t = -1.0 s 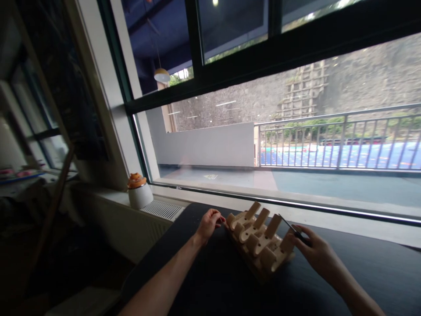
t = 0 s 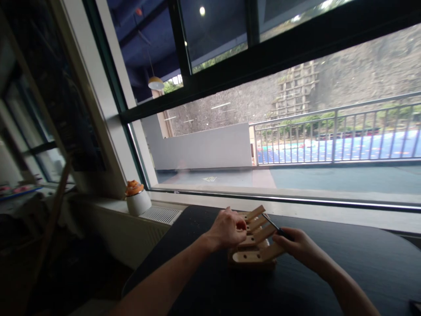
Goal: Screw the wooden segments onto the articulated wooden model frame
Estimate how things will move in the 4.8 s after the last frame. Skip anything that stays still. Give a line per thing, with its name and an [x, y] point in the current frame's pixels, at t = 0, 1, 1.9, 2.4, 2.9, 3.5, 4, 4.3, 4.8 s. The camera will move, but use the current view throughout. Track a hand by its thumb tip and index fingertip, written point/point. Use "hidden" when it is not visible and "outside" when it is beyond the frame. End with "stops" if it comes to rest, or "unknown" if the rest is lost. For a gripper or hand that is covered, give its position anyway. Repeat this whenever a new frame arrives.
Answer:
wooden model frame with slats: [255, 241] [253, 236] [254, 235] [253, 235] [251, 234] [248, 234] [246, 235] stops
black-handled screwdriver: [278, 229] [279, 230] [284, 230] [280, 240] [276, 251] [260, 243] [254, 240] [251, 241] [252, 238]
left hand: [247, 232]/[247, 236] [262, 253]/[264, 257] [259, 252]/[264, 257] [259, 253]/[263, 257] [258, 252]/[262, 256] [259, 254]/[259, 256] [260, 254]/[256, 258] [262, 253]/[257, 255] [261, 253]/[259, 254]
right hand: [272, 236]/[270, 241] [273, 236]/[273, 243] [284, 230]/[285, 240] unknown

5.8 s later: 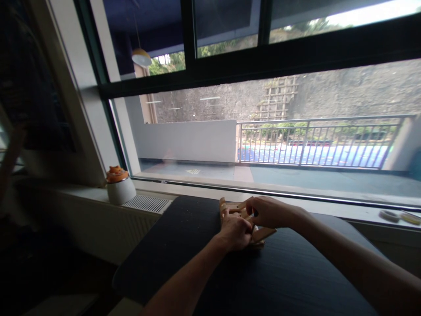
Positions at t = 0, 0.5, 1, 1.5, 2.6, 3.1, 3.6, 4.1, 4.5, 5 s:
black-handled screwdriver: [253, 219] [254, 219] [254, 220] [252, 219] [252, 219] [276, 257] [264, 240] [263, 239] [267, 228] [268, 241]
left hand: [255, 235]/[253, 239] [256, 233]/[254, 238] [254, 233]/[253, 239] [254, 235]/[253, 240] [254, 234]/[253, 239] [255, 233]/[253, 235] [247, 222]/[245, 221] [248, 221]/[245, 220] [250, 225]/[246, 227] [248, 229]/[246, 228]
right hand: [254, 221]/[250, 218] [254, 220]/[249, 217] [254, 221]/[251, 220] [252, 221]/[247, 219] [253, 225]/[250, 226] [281, 254]/[278, 256] [259, 241]/[255, 233] [259, 240]/[257, 236] [263, 230]/[264, 215] [265, 242]/[265, 233]

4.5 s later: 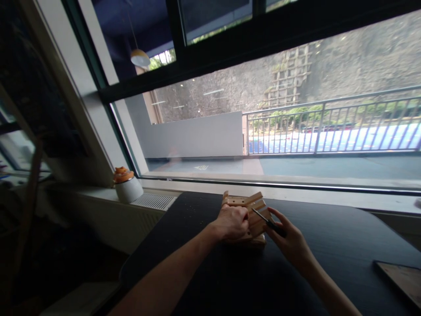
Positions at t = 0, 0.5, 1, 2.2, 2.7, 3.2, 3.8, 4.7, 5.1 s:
black-handled screwdriver: [270, 224] [271, 237] [270, 234] [273, 234] [264, 228] [257, 225] [249, 222] stops
left hand: [250, 221]/[247, 223] [249, 225]/[248, 223] [250, 233]/[252, 234] [252, 237]/[252, 239] [250, 237]/[252, 239] [250, 236]/[247, 240] [252, 238]/[247, 239] [251, 238]/[249, 238] [246, 235]/[246, 239]
right hand: [265, 226]/[268, 210] [267, 239]/[268, 228] [267, 237]/[267, 228] [278, 233]/[272, 235] [269, 226]/[263, 234] unknown

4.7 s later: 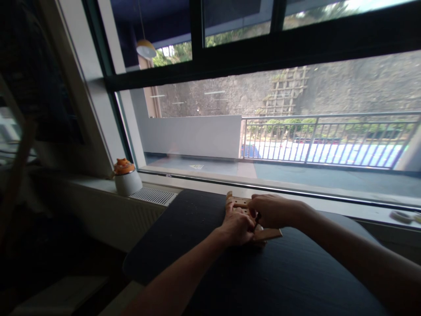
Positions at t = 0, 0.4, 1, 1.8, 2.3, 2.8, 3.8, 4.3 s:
left hand: [256, 235]/[253, 236] [251, 233]/[251, 236] [254, 234]/[251, 237] [257, 236]/[254, 236] [257, 235]/[254, 235] [256, 234]/[253, 236] [253, 233]/[251, 236] [250, 229]/[253, 233]
right hand: [262, 221]/[256, 221] [260, 217]/[258, 221] [261, 218]/[256, 219] [260, 213]/[254, 215] [261, 214]/[253, 214] [255, 211]/[254, 212] [263, 212]/[257, 216] [257, 213]/[252, 210]

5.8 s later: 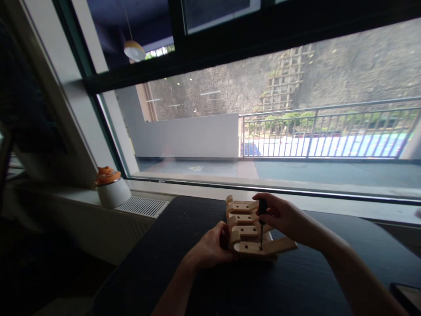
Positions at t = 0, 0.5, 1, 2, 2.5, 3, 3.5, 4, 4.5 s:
wooden model frame with slats: [249, 229] [249, 228] [253, 233] [257, 230] stops
left hand: [239, 260]/[233, 236] [237, 262]/[232, 234] [268, 236]/[265, 232] [270, 228]/[267, 235] stops
right hand: [261, 216]/[251, 200] [260, 215]/[253, 200] [261, 211]/[252, 202] [263, 209]/[258, 206] [265, 211]/[255, 205] [261, 210]/[253, 204] [264, 210]/[257, 206] [267, 210]/[258, 205] [263, 209]/[255, 203]

